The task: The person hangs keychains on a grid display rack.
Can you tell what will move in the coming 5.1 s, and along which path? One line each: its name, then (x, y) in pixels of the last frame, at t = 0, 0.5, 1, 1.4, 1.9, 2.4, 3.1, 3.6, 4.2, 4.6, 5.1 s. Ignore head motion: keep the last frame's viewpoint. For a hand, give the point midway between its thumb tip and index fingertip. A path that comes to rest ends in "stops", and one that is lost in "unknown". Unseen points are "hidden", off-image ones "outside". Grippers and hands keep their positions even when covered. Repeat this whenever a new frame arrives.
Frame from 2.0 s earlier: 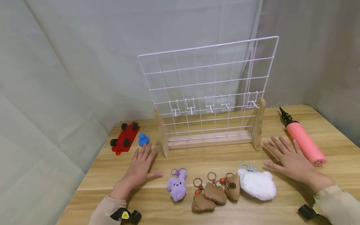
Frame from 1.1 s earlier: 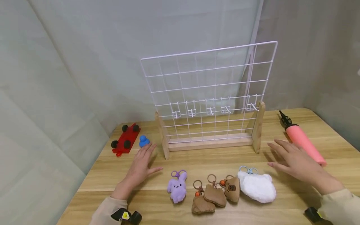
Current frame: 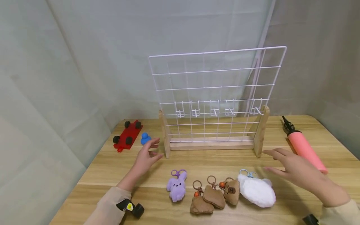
right hand: (260, 160) (251, 160) (243, 166) (240, 170) (239, 172) (238, 173) (239, 172) (240, 172) (243, 168) (246, 165) (251, 159)

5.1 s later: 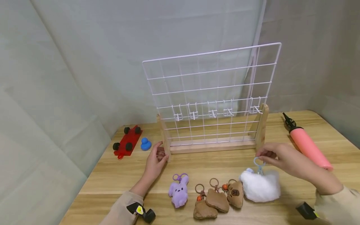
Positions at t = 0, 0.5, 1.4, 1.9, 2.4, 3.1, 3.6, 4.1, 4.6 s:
white plush keychain with blue ring: (260, 186) (257, 162) (260, 151) (257, 136) (253, 135) (250, 136) stops
right hand: (253, 159) (257, 148) (262, 127) (261, 113) (257, 111) (257, 113) (257, 113) (261, 114) (265, 118)

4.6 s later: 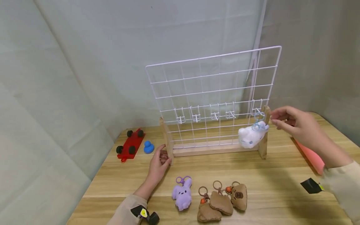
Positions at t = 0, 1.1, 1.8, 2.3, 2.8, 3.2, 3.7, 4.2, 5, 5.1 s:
brown capybara plush keychain: (239, 197) (239, 197) (239, 197) (239, 197) (240, 201) (240, 202) (240, 201) (240, 201) (242, 203) (244, 203)
right hand: (267, 120) (250, 154) (239, 171) (232, 177) (230, 185) (230, 187) (232, 187) (232, 185) (235, 183) (235, 182)

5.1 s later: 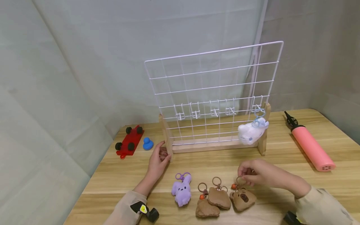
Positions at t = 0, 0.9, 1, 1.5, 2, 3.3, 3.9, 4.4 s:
brown capybara plush keychain: (243, 199) (243, 191) (240, 184) (240, 171) (234, 154) (233, 133) stops
right hand: (235, 179) (238, 169) (238, 167) (236, 156) (232, 139) (232, 114) stops

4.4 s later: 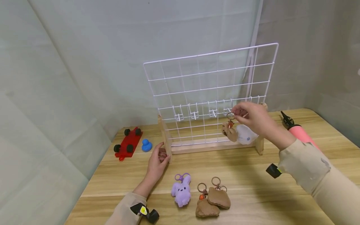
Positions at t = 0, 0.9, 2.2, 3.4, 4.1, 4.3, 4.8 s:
right hand: (228, 115) (233, 118) (227, 152) (213, 173) (209, 179) (208, 181) (208, 183)

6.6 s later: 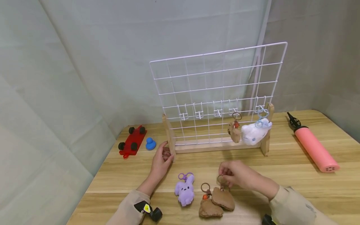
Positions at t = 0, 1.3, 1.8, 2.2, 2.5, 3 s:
brown capybara plush keychain: (223, 199) (222, 184) (224, 174) (225, 165) (226, 158) (225, 148)
right hand: (215, 179) (219, 165) (220, 156) (223, 148) (223, 142) (222, 130)

